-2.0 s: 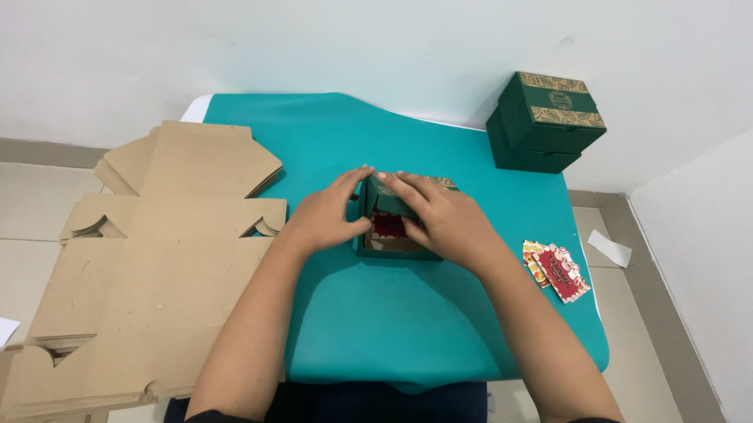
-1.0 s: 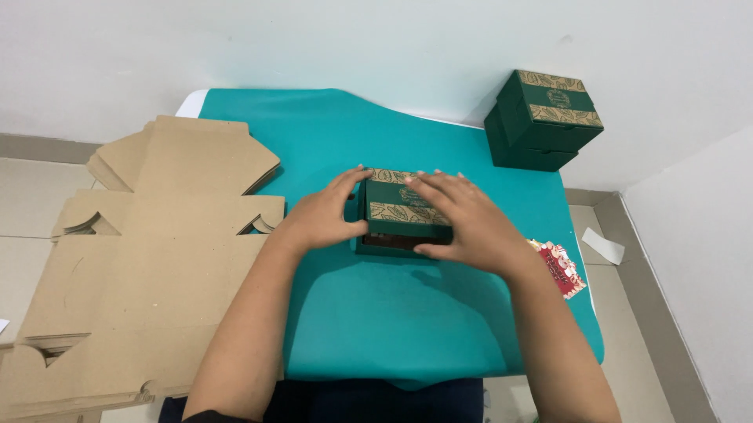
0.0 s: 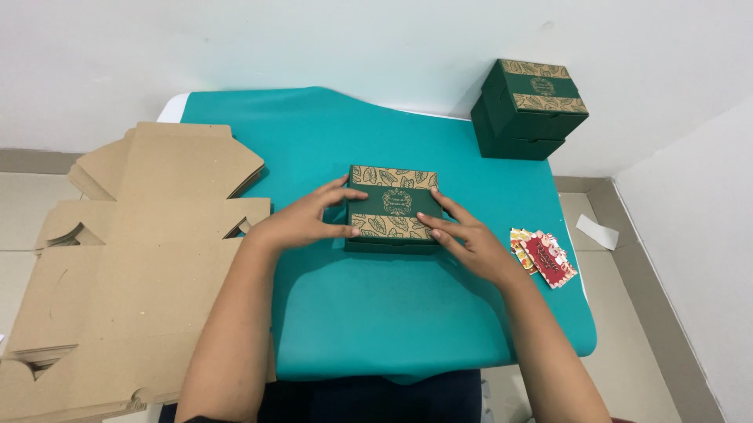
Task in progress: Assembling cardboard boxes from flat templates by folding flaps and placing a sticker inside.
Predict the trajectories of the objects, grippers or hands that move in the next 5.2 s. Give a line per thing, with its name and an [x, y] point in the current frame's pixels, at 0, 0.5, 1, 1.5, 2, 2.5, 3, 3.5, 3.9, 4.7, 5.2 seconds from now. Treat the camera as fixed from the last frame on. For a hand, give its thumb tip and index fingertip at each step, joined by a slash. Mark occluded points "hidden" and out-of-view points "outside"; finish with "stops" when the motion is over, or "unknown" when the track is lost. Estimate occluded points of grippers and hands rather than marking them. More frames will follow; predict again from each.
green gift box with patterned lid: [393, 209] [455, 184] outside [695, 43] [670, 94] stops
flat cardboard box template: [148, 270] [148, 270] [148, 270] [148, 270] [148, 270] [148, 270] [210, 266] [157, 310] [364, 308] [412, 248] [420, 250]
left hand: [362, 232]/[364, 192] [386, 222]/[387, 180] [574, 127]/[555, 73] [561, 105]/[529, 69] [534, 158]/[511, 118] [273, 259]/[271, 211] [166, 361]/[145, 301] [67, 383]/[81, 348] [267, 359]/[287, 326] [390, 333]/[392, 307] [385, 363]/[372, 320]
right hand: [435, 233]/[417, 218] [437, 226]/[440, 192] [628, 128]/[653, 113] [593, 97]/[606, 88] [590, 141]/[629, 120] [372, 300]/[360, 257] [290, 355]/[279, 321] [238, 358]/[217, 346] [414, 330]/[407, 321] [442, 299]/[438, 283] [447, 329]/[437, 319]

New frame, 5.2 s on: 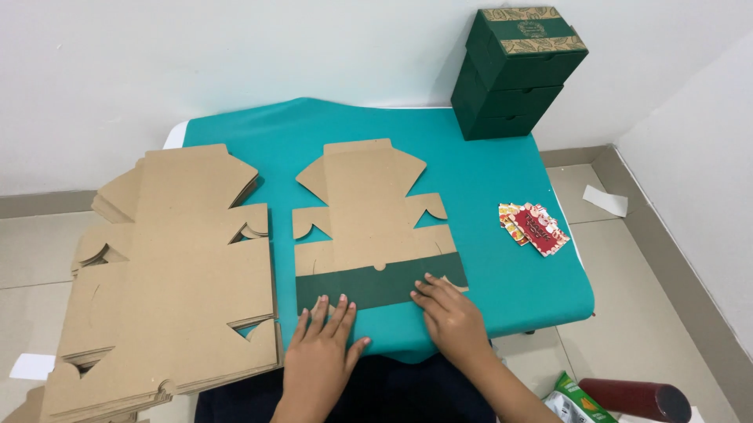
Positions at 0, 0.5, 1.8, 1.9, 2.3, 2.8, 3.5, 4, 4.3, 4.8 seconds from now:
flat cardboard box template: [372, 229] [373, 232] [386, 233] [386, 233] [388, 234] [386, 233] [385, 232] [392, 250] [394, 246] [387, 237]
left hand: [368, 342]/[352, 304] [367, 339]/[354, 302] [406, 313]/[385, 267] [403, 310]/[383, 268] [403, 310]/[381, 270] [404, 312]/[388, 271] [349, 298]/[305, 265] [344, 289]/[320, 264] [347, 275]/[323, 248] [379, 291]/[359, 260]
right hand: [421, 304]/[411, 295] [422, 299]/[407, 281] [404, 255]/[396, 240] [395, 279]/[388, 262] [398, 289]/[389, 275] [430, 283]/[429, 273] [422, 280]/[439, 225] [439, 278]/[458, 265] [440, 269]/[455, 244] [410, 288]/[405, 259]

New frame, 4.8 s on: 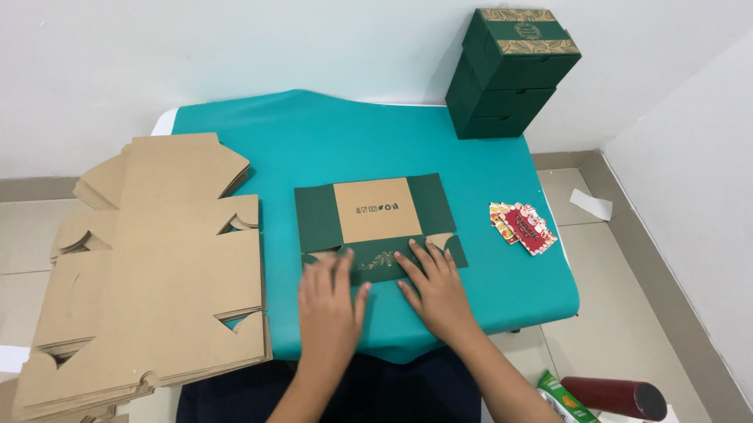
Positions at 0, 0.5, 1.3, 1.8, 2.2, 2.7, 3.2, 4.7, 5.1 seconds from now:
flat cardboard box template: [379, 229] [379, 228] [380, 229] [379, 228] [379, 229] [395, 210] [399, 218] [384, 225] [384, 225]
left hand: [369, 285]/[349, 253] [396, 319]/[373, 279] [396, 320]/[372, 280] [371, 312]/[344, 285] [369, 328]/[344, 288] [367, 321]/[347, 278] [305, 294]/[311, 259] [301, 290]/[298, 263] [304, 288]/[298, 263]
right hand: [399, 283]/[395, 254] [382, 293]/[376, 277] [416, 282]/[411, 271] [445, 268]/[440, 264] [460, 206]/[466, 187] [462, 198]/[457, 182] [371, 275]/[357, 258] [304, 287]/[303, 252] [308, 288]/[310, 259]

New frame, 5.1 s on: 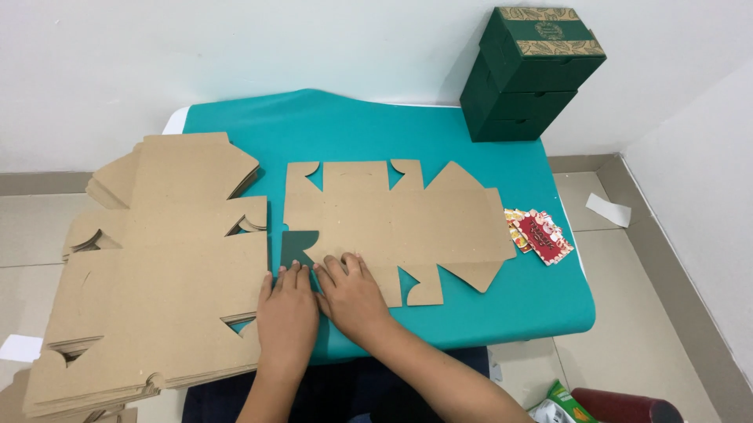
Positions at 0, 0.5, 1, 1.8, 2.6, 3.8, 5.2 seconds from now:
left hand: [309, 291]/[304, 266] [307, 296]/[306, 265] [305, 293]/[307, 263] [324, 294]/[329, 264] [378, 298]/[374, 273] [403, 296]/[398, 266] [432, 291]/[428, 261]
right hand: [313, 293]/[316, 263] [314, 305]/[314, 268] [367, 253]/[366, 222] [351, 282]/[348, 263] [397, 284]/[393, 264] [427, 260]/[432, 255] [456, 303]/[456, 264]

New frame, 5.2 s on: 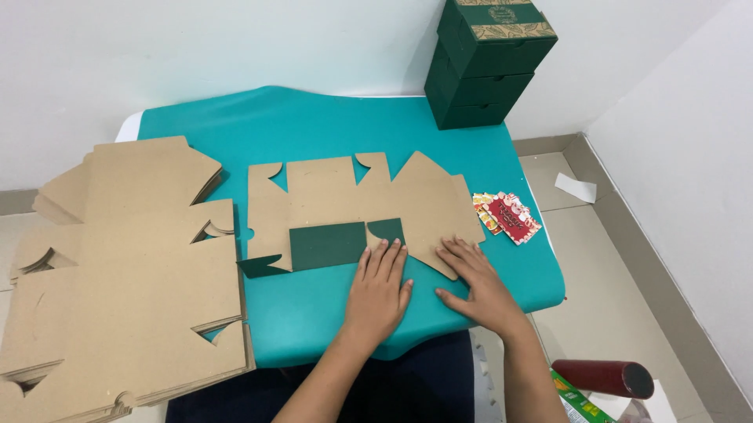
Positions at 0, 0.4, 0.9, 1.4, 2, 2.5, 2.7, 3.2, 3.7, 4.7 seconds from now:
left hand: [411, 278]/[405, 249] [411, 279]/[411, 249] [411, 278]/[412, 251] [418, 278]/[411, 252] [418, 279]/[411, 252] [419, 280]/[412, 252] [419, 281]/[412, 251] [424, 281]/[413, 248] [426, 280]/[413, 248] [421, 329]/[412, 313]
right hand: [435, 287]/[433, 250] [459, 249]/[463, 229] [434, 253]/[434, 244] [461, 252]/[460, 247] [457, 251]/[454, 237] [433, 199]/[437, 192] [438, 202]/[437, 193] [441, 208]/[442, 199] [433, 210]/[437, 196] [476, 221]/[482, 229]

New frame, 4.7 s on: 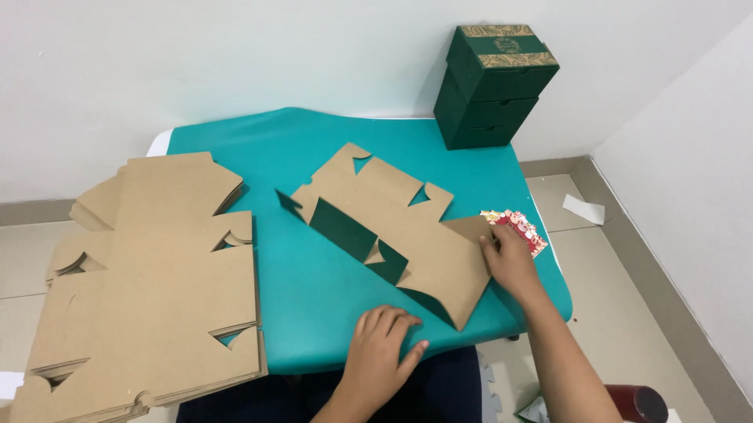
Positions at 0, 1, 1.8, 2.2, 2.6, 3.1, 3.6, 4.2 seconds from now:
flat cardboard box template: [386, 233] [369, 241] [369, 237] stops
left hand: [428, 339]/[420, 324] [346, 338]/[337, 328] [383, 372]/[349, 323] [378, 362]/[346, 318] [379, 364]/[346, 318] [382, 373]/[348, 326] [404, 342]/[379, 288] [402, 320]/[386, 283]
right hand: [482, 237]/[489, 245] [356, 315]/[357, 314] [359, 309]/[356, 293] [359, 314]/[354, 296] [366, 306]/[360, 294] [351, 322]/[361, 293] [395, 306]/[390, 285] [387, 307]/[389, 272]

